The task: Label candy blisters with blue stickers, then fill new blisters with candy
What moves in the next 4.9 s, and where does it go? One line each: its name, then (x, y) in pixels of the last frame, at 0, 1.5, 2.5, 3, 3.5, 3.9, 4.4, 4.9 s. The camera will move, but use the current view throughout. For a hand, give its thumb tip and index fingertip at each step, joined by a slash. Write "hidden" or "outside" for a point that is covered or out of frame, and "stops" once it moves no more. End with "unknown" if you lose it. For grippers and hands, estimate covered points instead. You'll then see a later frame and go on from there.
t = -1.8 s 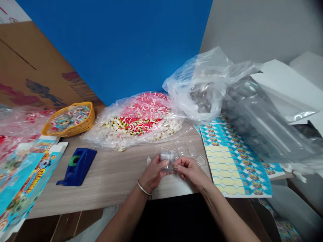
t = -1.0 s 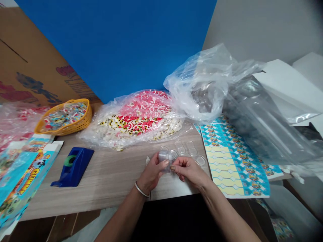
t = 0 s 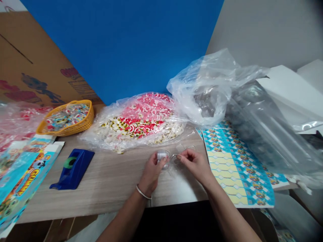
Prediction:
right hand: (177, 156)/(180, 159) (171, 156)/(172, 161) (164, 160)/(166, 163) (177, 148)/(183, 153) (172, 153)/(175, 157) (165, 157)/(166, 162) (172, 150)/(175, 154) (174, 149)/(177, 154)

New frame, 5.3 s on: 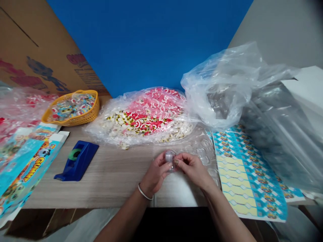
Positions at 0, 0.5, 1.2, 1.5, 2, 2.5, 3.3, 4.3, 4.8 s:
stack of clear plastic blisters: (170, 160) (169, 161) (170, 163) (169, 163) (170, 162) (169, 163) (165, 161) (162, 168) (164, 169)
left hand: (173, 164)/(173, 154) (173, 167)/(173, 154) (174, 169)/(174, 157) (172, 166)/(173, 156) (175, 168)/(171, 153) (175, 170)/(173, 154) (170, 162)/(166, 150) (165, 169)/(167, 161) (166, 170)/(168, 160)
right hand: (174, 160)/(174, 165) (172, 162)/(172, 166) (171, 166)/(172, 169) (178, 160)/(179, 164) (174, 163)/(176, 168) (173, 165)/(176, 171) (169, 162)/(168, 162) (164, 167)/(163, 166) (168, 169)/(168, 167)

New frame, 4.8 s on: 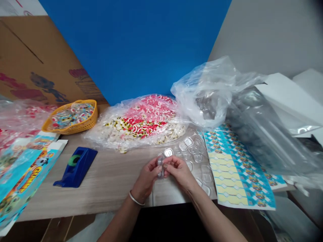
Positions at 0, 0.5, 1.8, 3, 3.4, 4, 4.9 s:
stack of clear plastic blisters: (160, 166) (160, 163) (164, 159) (166, 158) (165, 157) (168, 157) hidden
left hand: (163, 167)/(164, 159) (162, 163)/(161, 157) (168, 163)/(165, 152) (170, 162)/(168, 151) (170, 161)/(165, 150) (171, 160)/(168, 151) (158, 160)/(158, 153)
right hand: (164, 165)/(164, 164) (187, 138)/(187, 138) (170, 155)/(172, 159) (170, 156)/(172, 162) (187, 138)/(190, 142) (186, 139)/(188, 140) (192, 139)/(196, 141)

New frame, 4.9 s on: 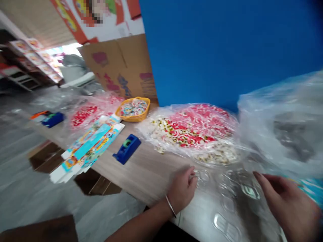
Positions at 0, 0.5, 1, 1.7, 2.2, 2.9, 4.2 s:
blue tape dispenser: (128, 149) (129, 144) (116, 139) (112, 142) stops
clear two-pocket blister: (202, 177) (200, 177) (200, 177) (194, 173) (198, 173) (203, 172) (179, 141)
left hand: (197, 178)/(197, 169) (127, 150)/(118, 137) (127, 143)/(117, 132) (194, 172)/(193, 172) (195, 179)/(199, 169) (203, 179)/(204, 171) (180, 138)/(180, 138)

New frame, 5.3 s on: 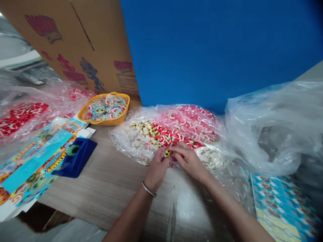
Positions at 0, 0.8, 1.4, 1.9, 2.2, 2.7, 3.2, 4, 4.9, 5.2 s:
clear two-pocket blister: (168, 158) (167, 158) (162, 164) (103, 170) (102, 171) (99, 174) stops
clear two-pocket blister: hidden hidden hidden hidden hidden (236, 215) (169, 166) (166, 153) stops
yellow eyes candy: (167, 153) (168, 152) (163, 158) (107, 165) (105, 166) (102, 169) stops
red mouth candy: hidden (165, 161) (159, 169) (133, 173) (119, 176) (97, 179) stops
left hand: (172, 156)/(170, 149) (167, 152)/(170, 148) (160, 157)/(162, 154) (106, 169)/(105, 167) unknown
right hand: (176, 153)/(167, 150) (170, 163)/(167, 162) (170, 179)/(164, 175) (244, 204)/(237, 198) (259, 226)/(253, 218) (227, 219)/(226, 206) (190, 153)/(187, 155) (171, 144)/(170, 147) (172, 160)/(167, 156) (173, 158)/(168, 154)

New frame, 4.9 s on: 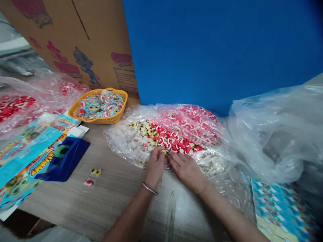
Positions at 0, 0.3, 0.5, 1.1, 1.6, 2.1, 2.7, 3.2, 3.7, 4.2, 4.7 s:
clear two-pocket blister: (165, 157) (166, 157) (165, 159) (165, 160) (165, 159) (163, 158) (164, 160) (163, 168) (104, 180) (96, 177) (101, 167)
yellow eyes candy: (165, 152) (165, 152) (164, 154) (165, 154) (164, 155) (163, 153) (164, 155) (163, 165) (98, 187) (86, 187) (86, 187)
red mouth candy: hidden hidden hidden hidden hidden (169, 144) (166, 162) (163, 173) (103, 185) (92, 184) hidden
right hand: (172, 164)/(167, 159) (172, 161)/(167, 157) (172, 161)/(167, 156) (171, 159)/(167, 158) (171, 153)/(169, 155) (171, 145)/(170, 147) (171, 161)/(171, 161) (171, 181)/(170, 181) (192, 208)/(186, 206) (205, 220)/(200, 215) (204, 222)/(199, 218)

